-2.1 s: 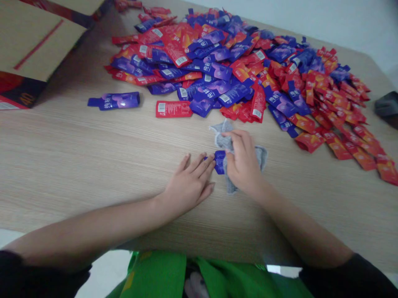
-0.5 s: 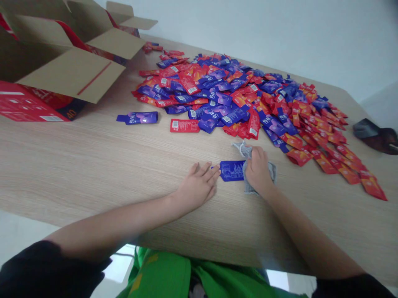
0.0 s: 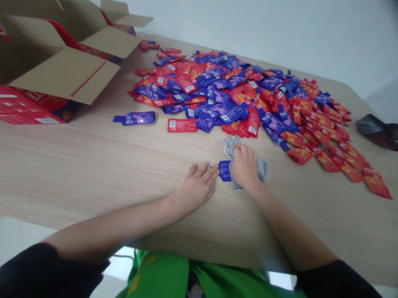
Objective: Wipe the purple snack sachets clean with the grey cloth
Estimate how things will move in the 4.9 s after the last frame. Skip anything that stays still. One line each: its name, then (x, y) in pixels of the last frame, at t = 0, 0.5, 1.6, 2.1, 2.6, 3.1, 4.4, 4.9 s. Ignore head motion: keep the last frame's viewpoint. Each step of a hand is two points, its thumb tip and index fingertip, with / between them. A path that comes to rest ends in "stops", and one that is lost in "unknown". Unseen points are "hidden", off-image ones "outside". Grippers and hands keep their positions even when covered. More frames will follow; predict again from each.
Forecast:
grey cloth: (245, 165) (253, 179) (245, 161) (245, 161) (245, 161) (245, 161) (266, 158) (239, 165)
purple snack sachet: (230, 171) (233, 170) (217, 108) (210, 67) (208, 69) (214, 77) hidden hidden
purple snack sachet: hidden hidden hidden hidden (226, 63) (234, 53) (226, 172) (220, 170)
left hand: (212, 188)/(219, 173) (224, 180)/(223, 156) unknown
right hand: (236, 158)/(231, 147) (250, 162)/(251, 147) (228, 109)/(219, 108) (220, 65)/(217, 65) (225, 70)/(229, 68) (234, 50)/(228, 50) (263, 155)/(272, 136) (233, 165)/(232, 151)

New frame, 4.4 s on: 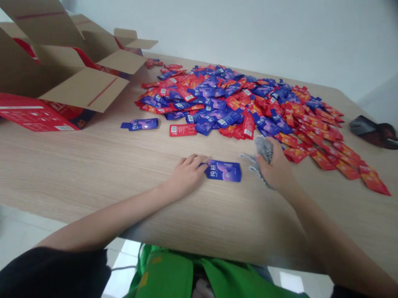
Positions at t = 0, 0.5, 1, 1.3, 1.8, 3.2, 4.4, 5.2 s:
grey cloth: (264, 159) (238, 168) (216, 165) (242, 166) (220, 164) (225, 160) (249, 160) (254, 161)
purple snack sachet: (223, 171) (217, 170) (224, 174) (220, 170) hidden (220, 172) (225, 168) (228, 164)
left hand: (200, 175)/(208, 168) (201, 179)/(209, 171) (204, 183)/(206, 174) (204, 184)/(209, 169) (205, 182)/(206, 173) (203, 181)/(208, 169) (204, 180)/(209, 168) (222, 169)/(214, 160)
right hand: (256, 154)/(263, 136) (229, 165)/(228, 152) (208, 165)/(203, 159) (239, 167)/(233, 155) (208, 165)/(207, 157) (220, 165)/(213, 156) (242, 162)/(236, 155) (256, 159)/(249, 155)

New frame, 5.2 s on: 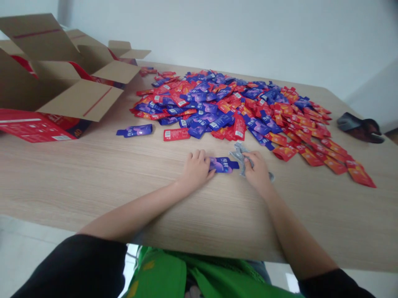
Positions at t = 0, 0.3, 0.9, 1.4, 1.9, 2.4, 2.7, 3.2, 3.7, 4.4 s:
grey cloth: (248, 161) (241, 158) (249, 165) (247, 163) (238, 161) (233, 163) (249, 159) (229, 172) (220, 166) (249, 169)
purple snack sachet: (220, 165) (220, 166) (221, 166) (219, 163) (216, 174) (216, 175) (224, 183) (218, 181) (222, 177) (226, 173)
left hand: (214, 170)/(207, 162) (215, 175)/(219, 162) (215, 174)/(218, 162) (216, 167)/(215, 163) (214, 174)/(218, 167) (213, 172)/(208, 170) (212, 178)/(219, 174) (203, 188)/(210, 175) stops
right hand: (246, 159)/(239, 155) (238, 161)/(231, 154) (239, 165)/(233, 164) (247, 160)/(241, 159) (234, 162)/(227, 159) (229, 164)/(223, 162) (249, 157)/(243, 156) (223, 178)/(216, 173) (210, 169)/(206, 163) (244, 173)/(238, 160)

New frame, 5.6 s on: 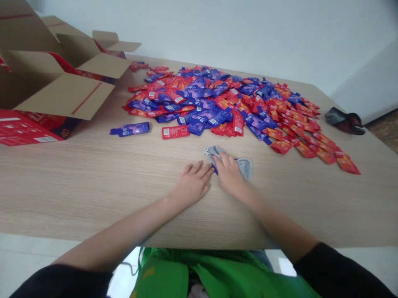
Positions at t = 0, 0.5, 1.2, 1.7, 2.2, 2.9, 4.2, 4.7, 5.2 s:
grey cloth: (228, 163) (253, 161) (259, 162) (268, 170) stops
purple snack sachet: (220, 169) (228, 166) (223, 160) (218, 157) (213, 88) (203, 84) hidden hidden hidden
purple snack sachet: hidden hidden hidden hidden hidden hidden (217, 72) (226, 99) (218, 164)
left hand: (208, 183)/(214, 171) (210, 184)/(215, 171) (212, 169)/(210, 167) (211, 159)/(215, 155) (205, 85)/(214, 84) (196, 82)/(203, 80) (210, 73)/(211, 76) (209, 97)/(218, 96) (207, 167)/(217, 161)
right hand: (219, 171)/(211, 158) (250, 166)/(243, 152) (255, 167)/(247, 160) (225, 158)/(220, 151) (221, 90)/(213, 89) (206, 84)/(203, 81) (227, 71)/(217, 69) (242, 102)/(225, 97) (236, 173)/(218, 167)

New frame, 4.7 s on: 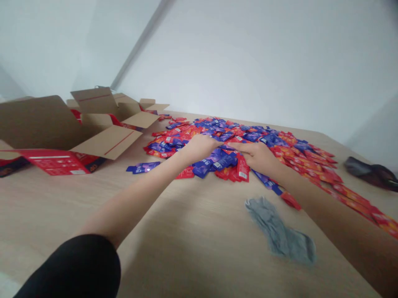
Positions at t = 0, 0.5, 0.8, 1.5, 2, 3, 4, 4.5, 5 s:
grey cloth: (280, 232) (280, 232) (280, 232) (261, 213) (235, 211) (264, 210) (259, 232) (227, 223) (249, 226)
purple snack sachet: (227, 147) (221, 212) (225, 218) (230, 213) (223, 212) (266, 215) (238, 237) (242, 236) (235, 235)
left hand: (212, 145)/(220, 144) (209, 214)/(221, 208) (214, 229)/(224, 208) (214, 230)/(219, 214) (205, 229)/(214, 215) (209, 232)/(219, 218) (213, 256)/(220, 232) (212, 255)/(215, 239) (208, 254)/(219, 233)
right hand: (241, 151)/(226, 146) (242, 227)/(220, 216) (241, 238)/(225, 218) (255, 205)/(251, 193) (224, 207)/(221, 196) (252, 204)/(247, 193) (255, 226)/(244, 216) (213, 225)/(213, 211) (241, 230)/(236, 212)

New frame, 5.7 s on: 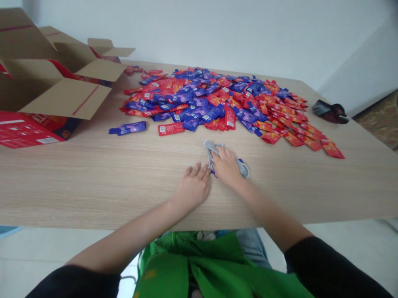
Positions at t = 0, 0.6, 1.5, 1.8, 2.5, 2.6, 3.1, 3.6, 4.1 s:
grey cloth: (223, 159) (231, 147) (216, 154) (227, 163) (223, 167) (226, 165) (257, 162) (256, 169) (235, 170)
purple snack sachet: (226, 167) (225, 168) (230, 168) (224, 172) (232, 166) (233, 165) (231, 169) (212, 170) (206, 171)
left hand: (206, 183)/(210, 170) (207, 184)/(211, 170) (209, 182)/(209, 172) (207, 181)/(210, 171) (208, 181)/(210, 170) (208, 181)/(211, 170) (220, 167)/(225, 159) (216, 169)/(208, 161) (205, 166)/(197, 163)
right hand: (213, 160)/(208, 152) (232, 154)/(225, 139) (221, 159)/(211, 147) (225, 164)/(218, 154) (218, 167)/(209, 157) (221, 169)/(212, 159) (262, 161)/(256, 149) (261, 166)/(252, 158) (233, 163)/(228, 156)

